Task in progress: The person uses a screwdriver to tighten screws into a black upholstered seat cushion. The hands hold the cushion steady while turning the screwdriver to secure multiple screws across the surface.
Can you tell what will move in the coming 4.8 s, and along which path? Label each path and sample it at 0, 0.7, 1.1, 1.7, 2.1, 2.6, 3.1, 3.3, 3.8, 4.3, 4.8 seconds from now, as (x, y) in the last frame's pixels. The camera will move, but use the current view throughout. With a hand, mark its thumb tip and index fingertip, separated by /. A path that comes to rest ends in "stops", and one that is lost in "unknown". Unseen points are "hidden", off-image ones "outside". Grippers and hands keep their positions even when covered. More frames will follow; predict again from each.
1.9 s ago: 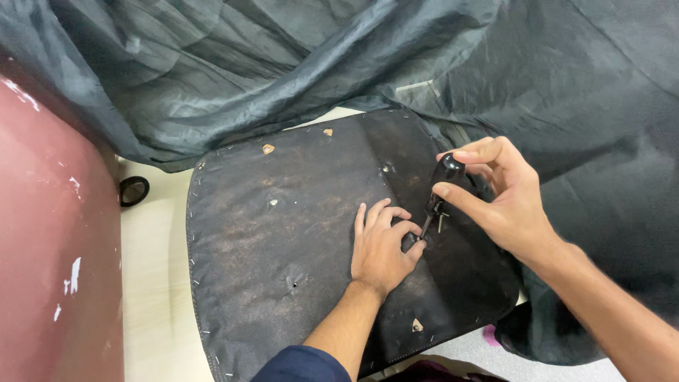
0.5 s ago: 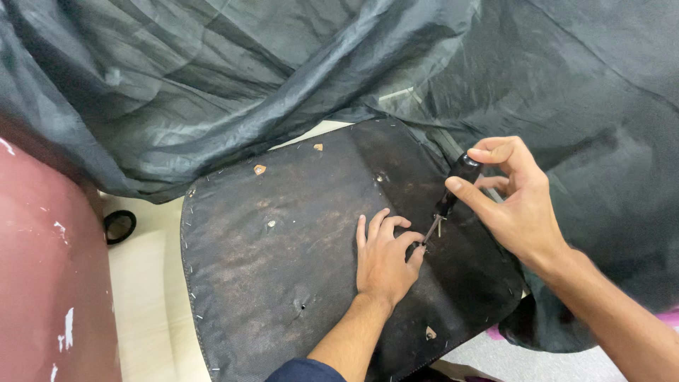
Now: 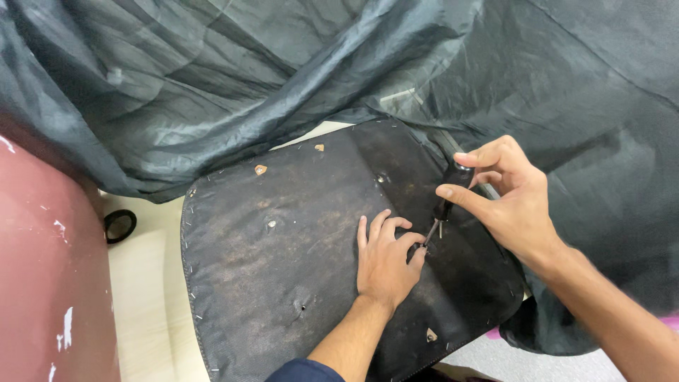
silver screw: (423, 247) (425, 247) (427, 248) (432, 247) (432, 247) (432, 247) (432, 247) (433, 248) (431, 247) (433, 248) (438, 249)
left hand: (423, 253)/(422, 243) (424, 255)/(423, 244) (426, 254)/(424, 243) (429, 254)/(426, 244) (429, 252)/(425, 243) (429, 253)/(425, 245) (429, 254)/(426, 244) (429, 254)/(425, 244) (429, 253)/(426, 243) (429, 253)/(426, 245) (451, 270)/(419, 221)
right hand: (445, 188)/(456, 159) (456, 184)/(450, 153) (449, 186)/(448, 152) (465, 186)/(462, 160) (462, 185)/(460, 156) (449, 191)/(452, 166) (456, 189)/(457, 161) (462, 189)/(454, 162) (451, 191)/(452, 164) (457, 186)/(454, 160) (463, 184)/(453, 153)

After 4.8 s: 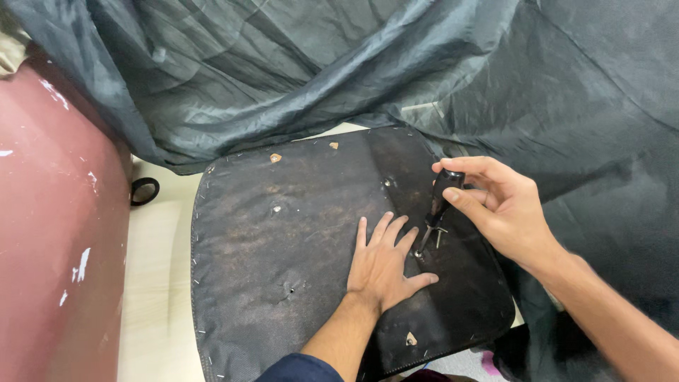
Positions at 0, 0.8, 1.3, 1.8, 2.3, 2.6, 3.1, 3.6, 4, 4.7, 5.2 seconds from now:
black-handled screwdriver: (439, 206) (444, 208) (428, 211) (431, 213) (432, 212) (434, 209) (432, 206) (437, 205) (441, 203) (514, 205) (498, 276)
left hand: (435, 280)/(412, 228) (370, 263)/(365, 239) (368, 262)/(364, 239) (368, 261)/(363, 239) (368, 262)/(364, 239) (368, 262)/(364, 239) (369, 262)/(364, 238) (369, 262)/(364, 238) (369, 261)/(364, 238) (398, 265)/(396, 232) (452, 270)/(456, 251)
right hand: (450, 193)/(444, 163) (457, 200)/(459, 171) (444, 206)/(435, 170) (431, 207)/(442, 183) (438, 198)/(444, 175) (440, 197)/(444, 177) (443, 194)/(442, 167) (432, 196)/(451, 179) (434, 189)/(460, 170) (554, 163)/(550, 141) (442, 234)/(443, 232)

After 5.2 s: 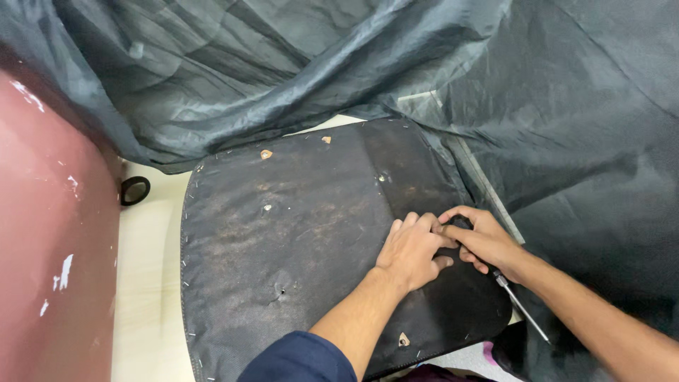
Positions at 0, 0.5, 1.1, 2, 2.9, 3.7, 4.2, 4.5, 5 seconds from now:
black-handled screwdriver: (495, 273) (489, 272) (490, 269) (418, 243) (345, 274) (307, 267) (324, 271) (300, 280) (303, 278)
silver screw: (434, 231) (436, 232) (438, 234) (375, 253) (265, 301) (243, 298) (242, 305) stops
silver screw: (430, 234) (433, 231) hidden hidden (382, 232) stops
left hand: (448, 267)/(453, 248) (429, 238)/(432, 218) (425, 237)/(430, 214) (338, 265)/(328, 240) (275, 290)/(256, 256) (272, 298)/(269, 288) (275, 299)/(269, 292) (273, 296)/(272, 292) (281, 300)/(271, 295)
right hand: (439, 230)/(441, 228) (441, 234)/(439, 227) (434, 233)/(435, 225) (387, 245)/(394, 237) (292, 276)/(298, 267) (274, 284)/(280, 268) (270, 303)/(281, 281) (263, 305)/(290, 293) (272, 300)/(276, 289)

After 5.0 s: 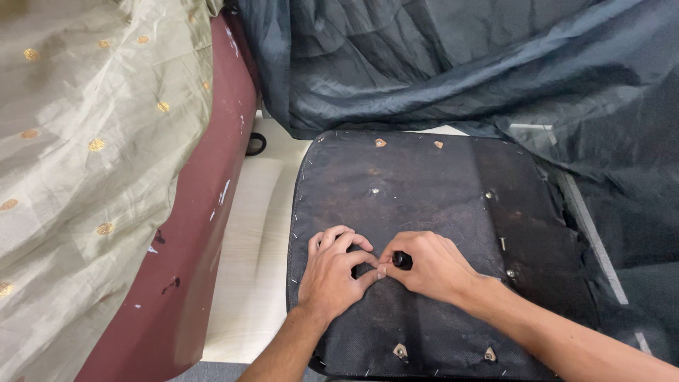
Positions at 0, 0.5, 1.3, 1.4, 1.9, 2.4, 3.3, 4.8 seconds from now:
black-handled screwdriver: (414, 262) (412, 266) (411, 267) (413, 268) (410, 268) (440, 272) (415, 221) (414, 220)
right hand: (381, 273)/(384, 265) (378, 275)/(377, 254) (379, 277)/(380, 251) (381, 275)/(381, 261) (373, 272)/(393, 273) (384, 271)/(390, 265) (411, 219)/(416, 169) (418, 218)/(429, 176)

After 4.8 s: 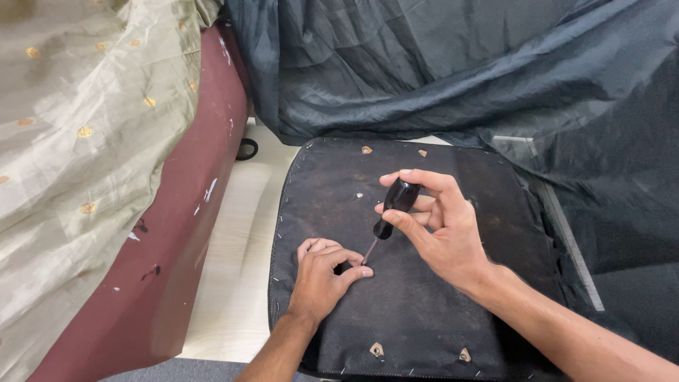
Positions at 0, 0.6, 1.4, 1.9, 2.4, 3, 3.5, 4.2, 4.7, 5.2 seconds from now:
black-handled screwdriver: (389, 215) (383, 210) (376, 219) (374, 221) (370, 220) (372, 219) (376, 220) (374, 224) (376, 220) (375, 226)
right hand: (394, 214)/(404, 174) (393, 216)/(395, 164) (377, 227)/(389, 189) (380, 228)/(384, 193) (381, 221)/(376, 193) (385, 217)/(375, 186) (388, 224)/(388, 201) (386, 228)/(387, 204) (389, 225)/(387, 194) (388, 235)/(385, 205)

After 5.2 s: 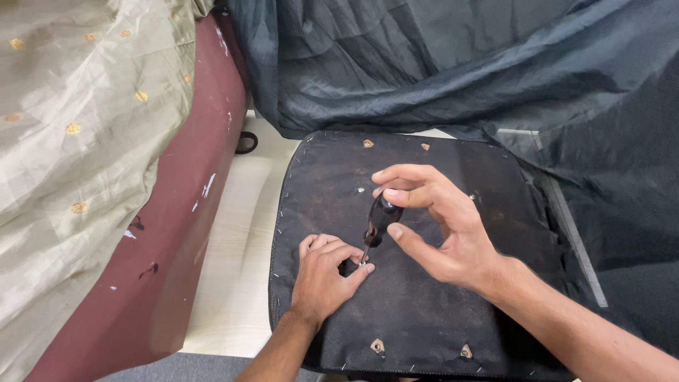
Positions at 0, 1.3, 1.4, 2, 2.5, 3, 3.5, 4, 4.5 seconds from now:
right hand: (392, 232)/(389, 201) (387, 229)/(392, 198) (385, 232)/(394, 201) (380, 239)/(386, 199) (386, 219)/(388, 189) (386, 224)/(382, 200) (394, 217)/(386, 190) (390, 222)/(392, 199) (379, 228)/(380, 191)

